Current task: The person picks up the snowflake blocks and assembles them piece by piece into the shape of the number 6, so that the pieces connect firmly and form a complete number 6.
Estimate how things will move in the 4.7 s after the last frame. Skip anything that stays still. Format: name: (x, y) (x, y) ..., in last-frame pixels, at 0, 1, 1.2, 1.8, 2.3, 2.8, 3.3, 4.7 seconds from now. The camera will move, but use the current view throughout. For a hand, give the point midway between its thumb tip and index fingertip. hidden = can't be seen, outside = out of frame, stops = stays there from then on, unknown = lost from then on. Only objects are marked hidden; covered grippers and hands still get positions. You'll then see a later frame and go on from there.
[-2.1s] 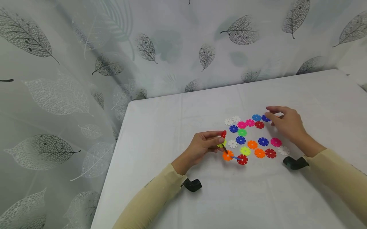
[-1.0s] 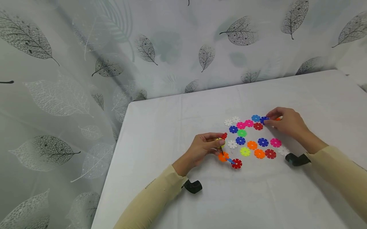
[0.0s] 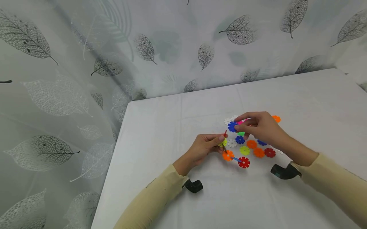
dark blue snowflake block: (233, 127) (229, 129) (229, 129) (227, 131) (228, 132) (226, 131) (225, 130) (224, 129)
left hand: (227, 138) (228, 139) (228, 138) (230, 133) (228, 132) (226, 131) stops
right hand: (237, 126) (233, 129) (233, 130) (233, 132) (237, 126) (269, 104) (286, 98) (278, 120)

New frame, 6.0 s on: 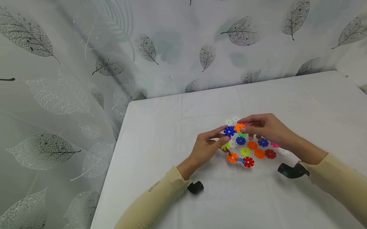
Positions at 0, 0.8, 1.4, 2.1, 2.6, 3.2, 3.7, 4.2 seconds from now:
multicolored chain of snowflake blocks: (229, 151) (230, 151) (231, 153) (226, 155) (227, 156) (228, 159) stops
dark blue snowflake block: (229, 132) (230, 132) (231, 133) (228, 136) (226, 137) stops
orange snowflake block: (240, 128) (239, 128) (237, 130) (235, 135) stops
left hand: (229, 132) (231, 133) (231, 133) (232, 136) (233, 140) stops
right hand: (241, 126) (241, 127) (240, 130) (239, 134) (236, 136) (241, 128) (261, 114) (270, 117)

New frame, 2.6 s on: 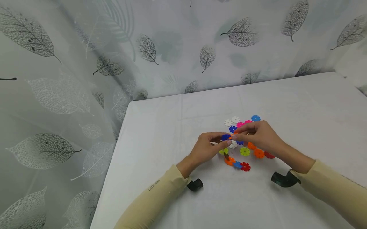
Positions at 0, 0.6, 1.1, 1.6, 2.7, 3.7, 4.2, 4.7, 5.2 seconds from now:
dark blue snowflake block: (263, 142) (263, 142) (263, 142) (263, 142) (263, 141) (241, 133) (240, 132) (240, 132) (238, 134)
right hand: (236, 136) (241, 128) (260, 115) (270, 118) (263, 144) (247, 133) (245, 132) (245, 133) (243, 135)

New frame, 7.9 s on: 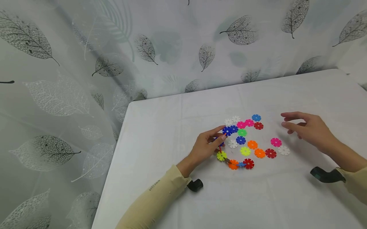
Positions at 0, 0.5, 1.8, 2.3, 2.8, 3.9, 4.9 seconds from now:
pink snowflake block: (276, 142) (276, 142) (251, 136) (242, 133) (241, 133) (241, 135) (236, 132)
right hand: (283, 119) (279, 138) (253, 136) (245, 131) (245, 132) (244, 135) (274, 125)

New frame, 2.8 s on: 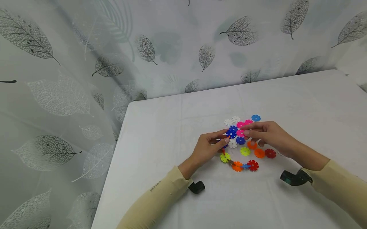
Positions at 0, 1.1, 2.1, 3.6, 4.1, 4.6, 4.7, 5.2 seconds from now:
white snowflake block: (283, 151) (283, 151) (283, 151) (283, 151) (273, 150) (253, 140) (251, 139) (247, 134)
right hand: (245, 132) (243, 135) (273, 125) (283, 153) (271, 148) (256, 141) (254, 140) (251, 134)

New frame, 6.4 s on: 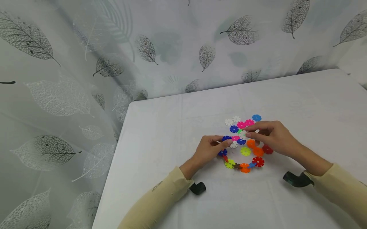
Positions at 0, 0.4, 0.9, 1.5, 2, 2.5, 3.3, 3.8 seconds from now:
pink snowflake block: (236, 138) (235, 138) (235, 137) (235, 138) (234, 139) (233, 139) (229, 135) (228, 135)
white snowflake block: (244, 135) (243, 135) (243, 135) (241, 135) (239, 136) (237, 136) (232, 132) (231, 131)
left hand: (234, 141) (234, 141) (234, 141) (233, 144) (233, 144) (233, 139) (231, 133) (229, 132)
right hand: (247, 135) (247, 135) (248, 135) (245, 135) (244, 136) (242, 135) (253, 120) (269, 120)

